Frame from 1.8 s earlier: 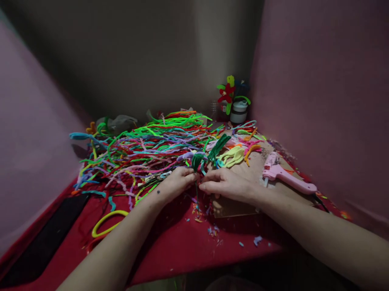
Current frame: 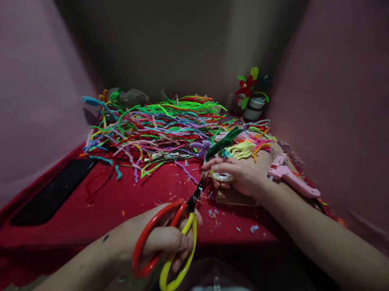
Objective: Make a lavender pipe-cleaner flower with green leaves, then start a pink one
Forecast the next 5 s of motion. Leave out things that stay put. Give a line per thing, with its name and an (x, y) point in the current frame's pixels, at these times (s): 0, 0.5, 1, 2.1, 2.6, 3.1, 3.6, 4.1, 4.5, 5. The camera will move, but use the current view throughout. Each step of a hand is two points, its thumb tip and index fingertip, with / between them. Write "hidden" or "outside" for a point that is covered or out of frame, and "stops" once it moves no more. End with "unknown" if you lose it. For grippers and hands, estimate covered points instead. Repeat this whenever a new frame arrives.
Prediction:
red and yellow scissors: (173, 234) (185, 221) (185, 217) (152, 185) (147, 187) stops
lavender flower with green leaves: (203, 151) (205, 151) (205, 150) (205, 157) (209, 156) stops
left hand: (189, 243)/(202, 224) (197, 230)/(198, 233) (202, 221)/(195, 225) (150, 189)/(154, 185) (206, 173)/(211, 170) (210, 177)/(208, 179) (207, 179)/(207, 176) (208, 179)/(205, 186) (202, 178)/(204, 181) (204, 179)/(215, 182)
right hand: (211, 169)/(204, 170) (211, 170)/(207, 169) (208, 172)/(206, 178) (214, 169)/(208, 176) (217, 173)/(210, 178) (214, 178)/(212, 185) (214, 180)/(207, 183) (213, 189)/(205, 190) (211, 183)/(204, 186) (216, 182)/(214, 187)

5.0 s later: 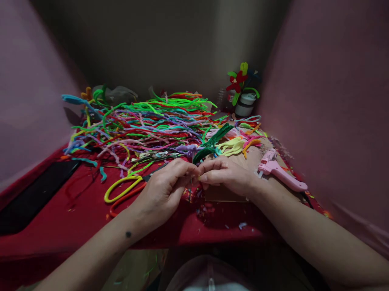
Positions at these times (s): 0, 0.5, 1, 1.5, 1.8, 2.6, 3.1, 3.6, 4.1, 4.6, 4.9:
yellow and white tape roll: hidden hidden (207, 173) (219, 173) (224, 185) (221, 188) stops
lavender flower with green leaves: (194, 154) (194, 154) (191, 151) (194, 155) (194, 157) (183, 119) (186, 120) (188, 124) (188, 120) (184, 123) (182, 125)
left hand: (189, 178)/(200, 180) (188, 183)/(198, 181) (192, 177)/(190, 182) (201, 176)/(195, 182) (192, 169)/(187, 176) (194, 137)/(188, 146) (195, 149)/(190, 157) (193, 149)/(191, 157) (196, 152)/(192, 150) (197, 154)/(192, 159) (196, 155)/(192, 163)
right hand: (201, 181)/(200, 186) (201, 182)/(196, 187) (198, 182)/(191, 164) (213, 185)/(206, 173) (215, 195)/(207, 184) (193, 159)/(198, 165) (192, 154)/(197, 161) (192, 156)/(199, 163) (195, 158)/(200, 164) (195, 161)/(200, 164) (195, 162)/(200, 166)

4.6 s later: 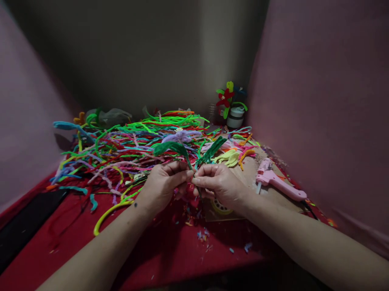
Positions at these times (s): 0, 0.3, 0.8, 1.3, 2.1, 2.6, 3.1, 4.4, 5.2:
lavender flower with green leaves: (179, 143) (177, 145) (178, 145) (179, 147) (176, 155) (174, 159) (181, 156) hidden (238, 128)
left hand: (194, 172)/(189, 178) (193, 173)/(190, 182) (194, 172)/(190, 183) (192, 174)/(190, 182) (191, 171)/(189, 177) (190, 174)/(188, 169) (189, 177)/(189, 161) (189, 184)/(198, 178) (188, 172)/(192, 173)
right hand: (192, 181)/(198, 183) (192, 182)/(198, 185) (192, 182)/(199, 185) (192, 184)/(197, 186) (188, 186)/(184, 183) (189, 186)/(187, 189) (191, 182)/(192, 187) unknown

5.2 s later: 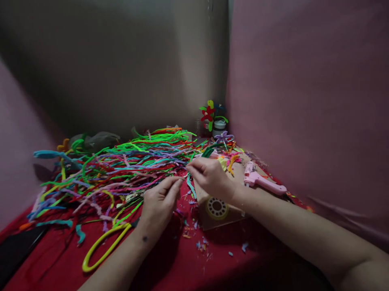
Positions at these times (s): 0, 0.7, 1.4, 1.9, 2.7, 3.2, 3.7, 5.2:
dark green pipe-cleaner leaves: (207, 153) (207, 153) (207, 154) (210, 159) (202, 176) stops
light pink pipe-cleaner petals: hidden (217, 149) (217, 149) (217, 149) (214, 150) (213, 141) (218, 152) (210, 166)
left hand: (182, 183)/(186, 184) (186, 180)/(183, 189) (204, 162)/(198, 160) (203, 167)/(203, 164) (205, 154)/(204, 157) (209, 150)/(204, 152) (214, 158)/(207, 159) (144, 185)/(142, 189)
right hand: (190, 167)/(188, 172) (179, 228)/(193, 227) (180, 223)/(192, 223) (179, 220)/(191, 221) (179, 221)/(190, 220) (179, 221)/(187, 221) (180, 220)/(187, 222) (187, 202)/(206, 209)

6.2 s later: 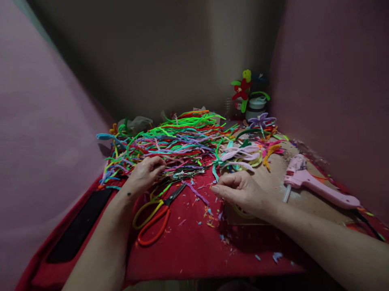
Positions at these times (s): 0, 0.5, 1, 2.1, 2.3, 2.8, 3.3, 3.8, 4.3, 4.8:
thin dark stem wire: hidden (206, 186) (206, 186) (204, 180) (203, 180) (202, 179) (201, 181) (201, 182) (197, 191) (210, 217)
cream flower stamen bundle: hidden (156, 166) (151, 161) (172, 162) (172, 161) (172, 159) (175, 161) (175, 163) (175, 157) (210, 171)
left hand: (166, 167)/(165, 170) (166, 168)/(165, 163) (163, 163)/(161, 161) (184, 165)/(186, 163) (183, 164)/(186, 165) (184, 166)/(188, 162) (186, 166)/(190, 167) (189, 170)/(190, 171) (191, 172)/(194, 178) (216, 190)/(216, 202)
right hand: (212, 188)/(230, 199) (212, 188)/(230, 199) (212, 190)/(231, 200) (209, 188)/(211, 201) (209, 190)/(212, 205) (210, 189)/(205, 198) (209, 192)/(211, 206) (207, 193)/(208, 207) (204, 206)/(200, 205) (213, 180)/(215, 186)

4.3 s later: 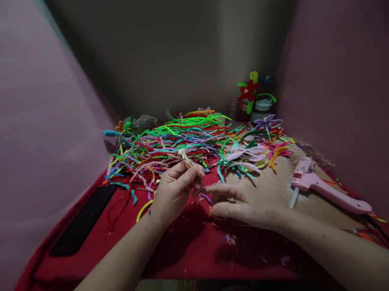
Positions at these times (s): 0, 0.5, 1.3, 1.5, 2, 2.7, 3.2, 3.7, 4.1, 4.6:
thin dark stem wire: (205, 189) (218, 216) (218, 219) (213, 220) (215, 196) (218, 185) (219, 183) hidden hidden hidden
cream flower stamen bundle: (184, 154) (218, 170) (221, 170) (221, 170) (227, 165) (226, 166) (224, 166) (223, 170) (219, 169) (224, 170)
left hand: (200, 170)/(202, 176) (224, 189)/(224, 201) (223, 188)/(223, 197) (223, 187)/(222, 198) (222, 185)/(223, 194) (222, 187)/(222, 194) (223, 180)/(219, 169) (222, 177)/(224, 183) (217, 176)/(221, 181) (221, 179)/(222, 188)
right hand: (212, 204)/(206, 203) (221, 179)/(223, 185) (222, 179)/(225, 187) (221, 178)/(223, 183) (224, 169)/(225, 176) (222, 172)/(221, 177) (225, 173)/(221, 175) (224, 172)/(223, 173) (230, 168)/(228, 161) (224, 173)/(224, 175)

